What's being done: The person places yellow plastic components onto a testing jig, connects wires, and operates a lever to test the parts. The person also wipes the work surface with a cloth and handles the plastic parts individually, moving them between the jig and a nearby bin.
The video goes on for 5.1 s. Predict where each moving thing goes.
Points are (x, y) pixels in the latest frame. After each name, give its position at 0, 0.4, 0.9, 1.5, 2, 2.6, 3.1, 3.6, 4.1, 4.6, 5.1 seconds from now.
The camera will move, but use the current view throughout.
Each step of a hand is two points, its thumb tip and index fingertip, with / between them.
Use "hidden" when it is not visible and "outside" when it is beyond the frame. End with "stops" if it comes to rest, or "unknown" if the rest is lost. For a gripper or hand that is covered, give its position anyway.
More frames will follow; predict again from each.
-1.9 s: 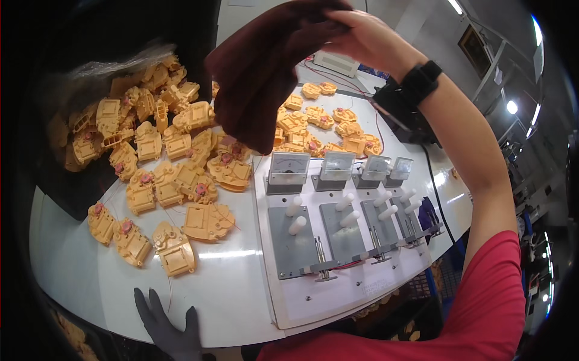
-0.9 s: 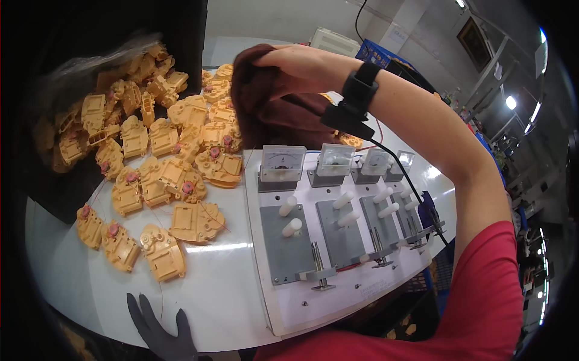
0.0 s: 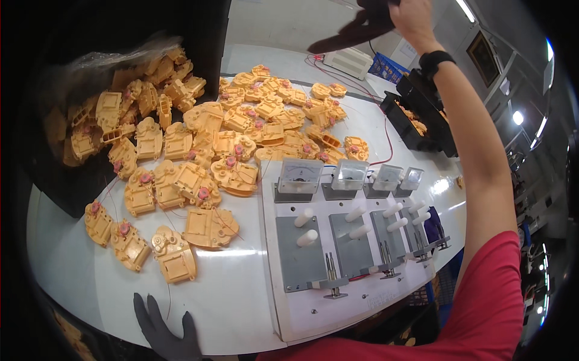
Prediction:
brown cloth: (364, 25) (323, 114) (288, 107) (207, 135) (339, 44) (447, 173) (440, 202) stops
left hand: (184, 317)/(148, 296) (184, 316)/(150, 297) (191, 317)/(148, 298) (188, 317)/(146, 294) (173, 304)/(139, 283) (170, 297)/(134, 277) (166, 294)/(133, 276) (162, 291)/(129, 271) (163, 285)/(127, 263) (165, 290)/(129, 268) (175, 297)/(139, 276)
right hand: outside (317, 121)/(310, 116) (281, 112)/(280, 106) (192, 133)/(188, 130) (429, 17)/(426, 2) (471, 155)/(471, 150) (440, 227)/(436, 220) (498, 253)/(490, 237) unknown

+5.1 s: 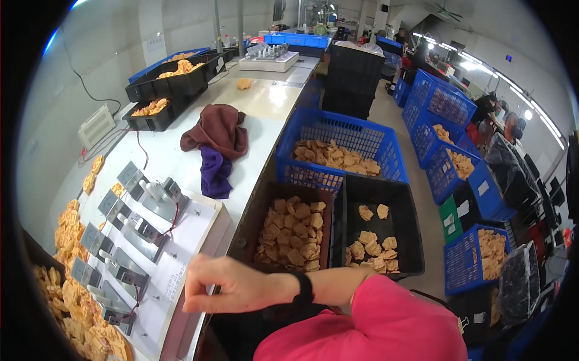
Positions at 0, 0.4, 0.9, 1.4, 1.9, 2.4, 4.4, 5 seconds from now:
yellow plastic gearbox: (119, 344) (119, 344) (119, 344) (126, 333) (133, 354) outside outside (90, 330)
left hand: outside outside outside (144, 340)/(112, 330) (148, 355)/(123, 355) outside outside unknown
right hand: (186, 307)/(197, 304) (165, 311)/(166, 314) (172, 230)/(159, 242) (176, 235)/(159, 256) (155, 282)/(149, 312) outside outside (137, 330)/(121, 311)

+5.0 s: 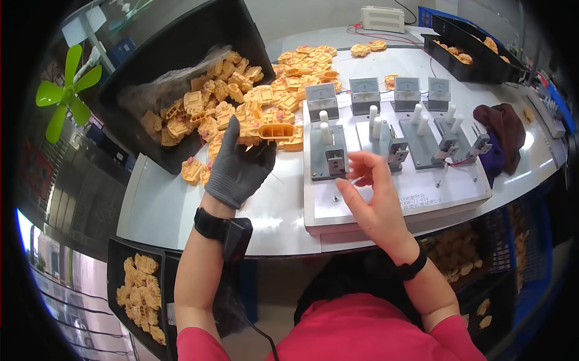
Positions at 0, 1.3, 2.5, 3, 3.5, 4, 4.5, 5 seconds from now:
yellow plastic gearbox: (267, 134) (326, 126) stops
yellow plastic gearbox: (233, 185) (233, 185) (233, 185) (233, 185) (250, 189) (247, 203) (237, 135) (341, 70)
left hand: (232, 117)/(255, 124) (317, 139)/(324, 119) (269, 230)/(264, 214) (266, 226)/(253, 207) (261, 189)/(237, 172) (256, 202)/(242, 188) (216, 152)/(221, 129) (319, 67)/(330, 63)
right hand: (336, 189)/(344, 162) (329, 198)/(334, 168) (342, 199)/(344, 196) (343, 200)/(346, 195) (342, 202)/(342, 194) (350, 199)/(349, 186) (393, 162)/(398, 143) (389, 170)/(393, 148)

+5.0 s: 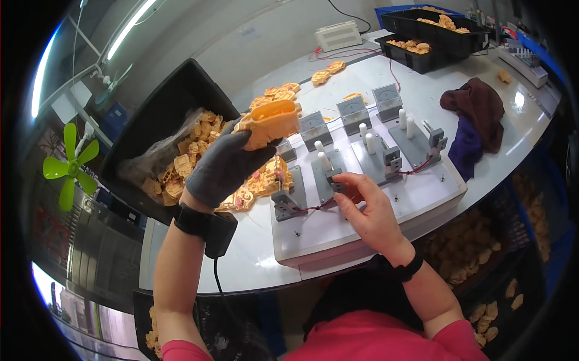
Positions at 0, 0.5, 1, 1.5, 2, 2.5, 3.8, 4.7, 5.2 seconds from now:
yellow plastic gearbox: (270, 124) (278, 124) (302, 139) (322, 158) stops
grey sliding probe block: (337, 183) (337, 186) (339, 192) (339, 195) (337, 183) stops
left hand: (243, 133)/(261, 119) (249, 118)/(279, 125) (293, 155)/(298, 131) (313, 189)/(336, 155) (253, 239)/(239, 210) (242, 268)/(236, 258) (239, 268)/(236, 258) (243, 265)/(237, 257) (245, 267)/(237, 256)
right hand: (338, 199)/(337, 178) (338, 200)/(337, 178) (335, 205)/(337, 192) (336, 206)/(338, 191) (348, 212)/(351, 201) (353, 218)/(356, 214) (370, 182)/(370, 168) (331, 170)/(333, 156) (390, 196)/(393, 201)

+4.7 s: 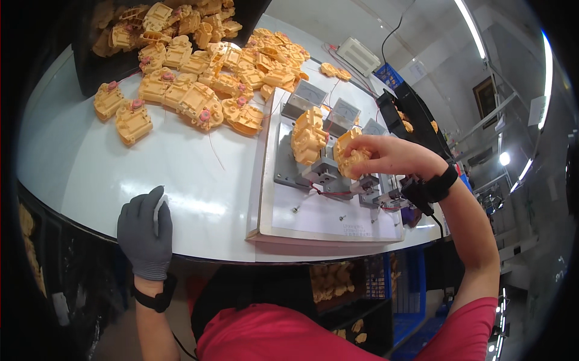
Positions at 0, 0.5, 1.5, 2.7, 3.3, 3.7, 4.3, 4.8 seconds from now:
yellow plastic gearbox: (134, 122) (134, 122) hidden hidden (347, 134) (349, 136) (346, 109) (372, 119)
left hand: (160, 206)/(158, 189) (163, 209)/(159, 189) (188, 155)/(181, 134) (370, 175)/(371, 174) (356, 102)/(353, 127) (360, 109)/(355, 134) (350, 92)/(349, 113) (388, 107)/(373, 103)
right hand: (354, 168)/(349, 155) (391, 221)/(388, 225) (358, 213)/(351, 213) (390, 238)/(412, 230) (370, 212)/(382, 198) (380, 206)/(390, 192) (381, 207)/(390, 190) (382, 210)/(387, 202)

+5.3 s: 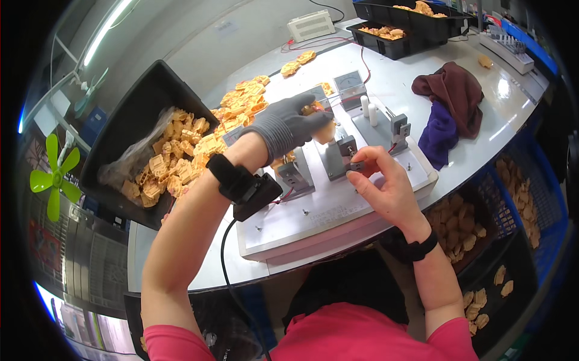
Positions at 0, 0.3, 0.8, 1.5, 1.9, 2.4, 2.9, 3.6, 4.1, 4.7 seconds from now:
yellow plastic gearbox: (320, 122) (332, 131) stops
yellow plastic gearbox: hidden hidden (208, 194) (208, 194) (208, 194) (218, 191) (200, 210) (197, 230) (203, 224) (196, 219)
grey sliding probe block: (355, 165) (357, 163) (349, 151) stops
left hand: (327, 116)/(314, 110) (345, 129)/(335, 115) (219, 241)/(211, 220) (218, 267)/(216, 257) (221, 265)/(216, 255) (217, 205)/(213, 174) (208, 218)/(199, 199) (167, 236)/(190, 218) (170, 227)/(194, 212) (195, 243)/(186, 212)
right hand: (351, 178)/(356, 160) (352, 175)/(356, 157) (368, 179)/(368, 171) (375, 187)/(372, 182) (378, 186)/(376, 183) (374, 184)/(372, 180) (374, 184)/(371, 181) (416, 136)/(416, 122) (429, 128)/(429, 114) (425, 124)/(421, 114)

